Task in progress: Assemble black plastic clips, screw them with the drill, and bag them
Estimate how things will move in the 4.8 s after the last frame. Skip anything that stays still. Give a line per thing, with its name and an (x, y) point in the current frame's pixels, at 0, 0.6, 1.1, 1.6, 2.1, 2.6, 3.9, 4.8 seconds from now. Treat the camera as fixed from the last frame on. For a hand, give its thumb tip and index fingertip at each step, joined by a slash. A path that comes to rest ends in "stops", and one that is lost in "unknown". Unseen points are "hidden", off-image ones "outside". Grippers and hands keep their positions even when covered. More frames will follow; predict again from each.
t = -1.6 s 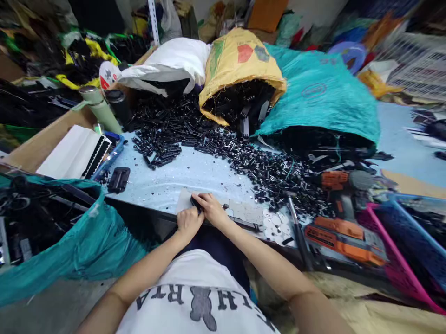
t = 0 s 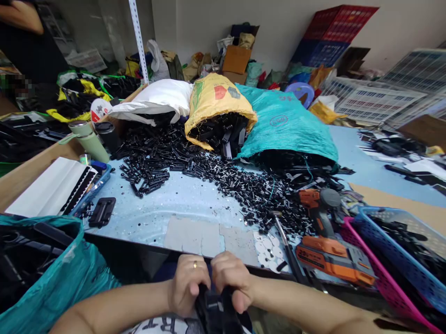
black folding bracket: (215, 306) (191, 190) (189, 195) stops
black bracket channel: hidden (226, 140) (203, 209) (215, 227) (205, 224) (204, 220) (201, 226) (193, 225)
short black link arm: hidden hidden (142, 187) (160, 207) (187, 217) (189, 215) (188, 232) hidden
left hand: (192, 294)/(211, 295) (200, 195)/(197, 182) (152, 196)/(151, 194) (164, 209)/(165, 201) (190, 216)/(192, 207) (191, 218)/(194, 205) (190, 222)/(186, 210) (206, 223)/(201, 202)
right hand: (209, 260)/(203, 246) (222, 155)/(225, 149) (210, 216)/(213, 213) (220, 232)/(218, 220) (202, 219)/(197, 205) (200, 218)/(194, 203) (212, 198)/(211, 190) (233, 177)/(232, 179)

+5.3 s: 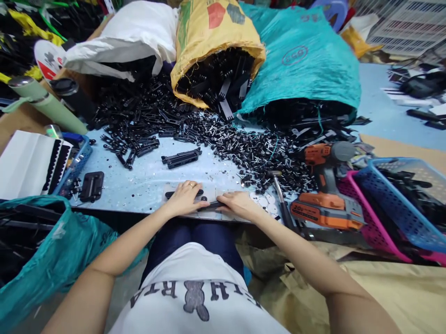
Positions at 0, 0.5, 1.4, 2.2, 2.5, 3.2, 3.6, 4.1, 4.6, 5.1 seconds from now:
black bracket channel: (185, 195) (183, 197) (197, 191) (196, 191) (196, 193) (185, 195) stops
left hand: (210, 205)/(205, 187) (203, 206)/(199, 191) (202, 164)/(203, 161) (181, 190)/(184, 184) (181, 189)/(183, 183) (190, 203)/(186, 205) (188, 201)/(185, 205) (192, 197)/(188, 202) (191, 198)/(188, 202) (187, 199)/(185, 204)
right hand: (217, 208)/(220, 202) (211, 205)/(217, 199) (231, 159)/(227, 158) (214, 183)/(212, 184) (216, 187)/(215, 192) (186, 194)/(173, 186) (193, 194)/(174, 188) stops

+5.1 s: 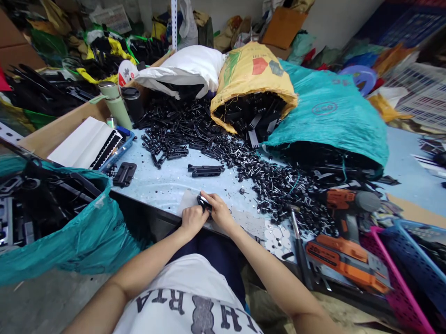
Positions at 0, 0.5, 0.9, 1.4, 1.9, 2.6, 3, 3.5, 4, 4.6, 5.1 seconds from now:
black bracket channel: (204, 202) (205, 202) (204, 200) (207, 206) (207, 208) (205, 206) (206, 205) (217, 207) (220, 211) (226, 220) (207, 160)
flat black strip: (249, 223) (249, 223) (249, 223) (249, 223) (249, 223) (249, 223) (249, 223) (249, 223) (243, 215) hidden hidden
left hand: (206, 209)/(201, 213) (209, 211)/(204, 213) (207, 211)/(201, 210) (208, 211)/(203, 213) (199, 207)/(194, 210) (207, 213)/(201, 216) (207, 211)/(200, 214) (226, 212)/(227, 205) (221, 208)/(213, 206) (226, 211)/(230, 197) (199, 158)/(198, 153)
right hand: (213, 207)/(199, 192) (213, 207)/(201, 193) (210, 204)/(202, 191) (213, 207)/(204, 195) (209, 212)/(208, 197) (215, 209)/(203, 195) (212, 211)/(203, 198) (209, 218)/(210, 220) (237, 217)/(246, 219) (227, 188)/(223, 180) (253, 142)/(259, 139)

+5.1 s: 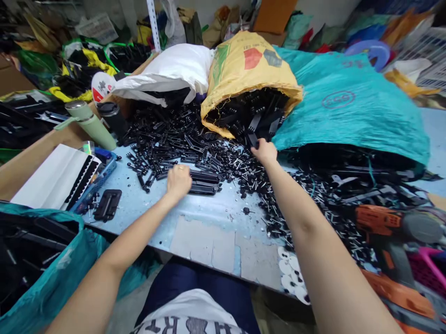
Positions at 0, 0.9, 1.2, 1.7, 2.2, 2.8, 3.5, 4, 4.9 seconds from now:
black bracket channel: (254, 141) (210, 239) (221, 236) (216, 234) (219, 232) (207, 221) (216, 237) (202, 234) (194, 235)
short black link arm: hidden (191, 219) (200, 229) (190, 223) (203, 235) (196, 221) (199, 253) hidden hidden
flat black strip: hidden hidden hidden hidden hidden hidden hidden (257, 201) (222, 250)
left hand: (189, 176)/(189, 170) (191, 222)/(196, 213) (207, 234)/(210, 220) (191, 228)/(194, 215) (206, 239)/(210, 224) (197, 225)/(196, 210) (207, 236)/(217, 232) (195, 238)/(201, 232) (213, 251)/(215, 233)
right hand: (253, 148)/(259, 143) (212, 246)/(206, 231) (219, 231)/(213, 212) (215, 246)/(216, 222) (216, 243)/(211, 221) (209, 229)/(206, 209) (307, 167)/(312, 162) (265, 221)/(263, 211) (226, 258)/(231, 251)

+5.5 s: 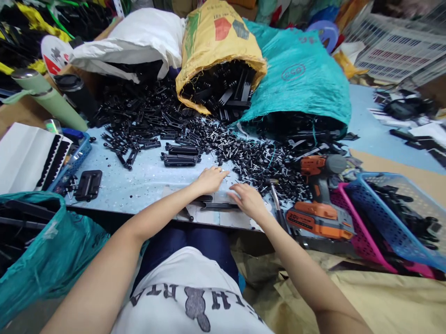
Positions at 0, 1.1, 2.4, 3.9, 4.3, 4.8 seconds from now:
black bracket channel: (199, 199) (196, 199) (200, 202) (210, 229) (201, 207) (182, 166)
left hand: (222, 182)/(226, 178) (180, 196)/(179, 199) (207, 214)/(204, 203) (202, 212)/(197, 223) (196, 223)/(202, 191) (188, 169)/(189, 155)
right hand: (228, 194)/(229, 191) (210, 199)/(209, 201) (214, 212)/(208, 200) (218, 228)/(219, 223) (189, 182)/(185, 173) (234, 114)/(242, 111)

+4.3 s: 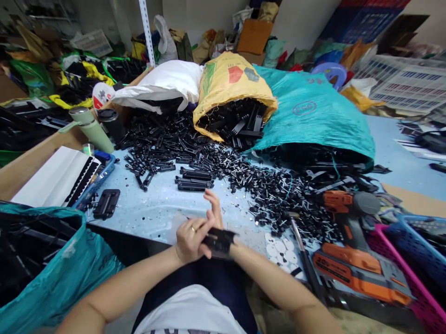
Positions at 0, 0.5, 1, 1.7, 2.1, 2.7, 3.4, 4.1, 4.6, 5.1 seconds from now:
black bracket channel: (215, 239) (195, 190) (189, 191) stops
black bracket channel: hidden (250, 134) (238, 168) (216, 217) (218, 224) (216, 225) (213, 231) stops
short black link arm: hidden hidden hidden (194, 221) (198, 219) (203, 217) (198, 233) stops
left hand: (210, 258)/(216, 221) (201, 194)/(202, 180) (166, 170)/(166, 168) (197, 229)/(198, 210) (198, 224)/(202, 214) (203, 220)/(205, 207) (127, 268)/(165, 290) unknown
right hand: (202, 208)/(198, 198) (247, 142)/(255, 140) (253, 171)/(252, 173) (212, 223)/(211, 205) (220, 231)/(217, 217) (212, 223)/(208, 203) (219, 217)/(217, 207) (222, 222)/(217, 218) (226, 219)/(220, 213) (218, 221)/(215, 210)

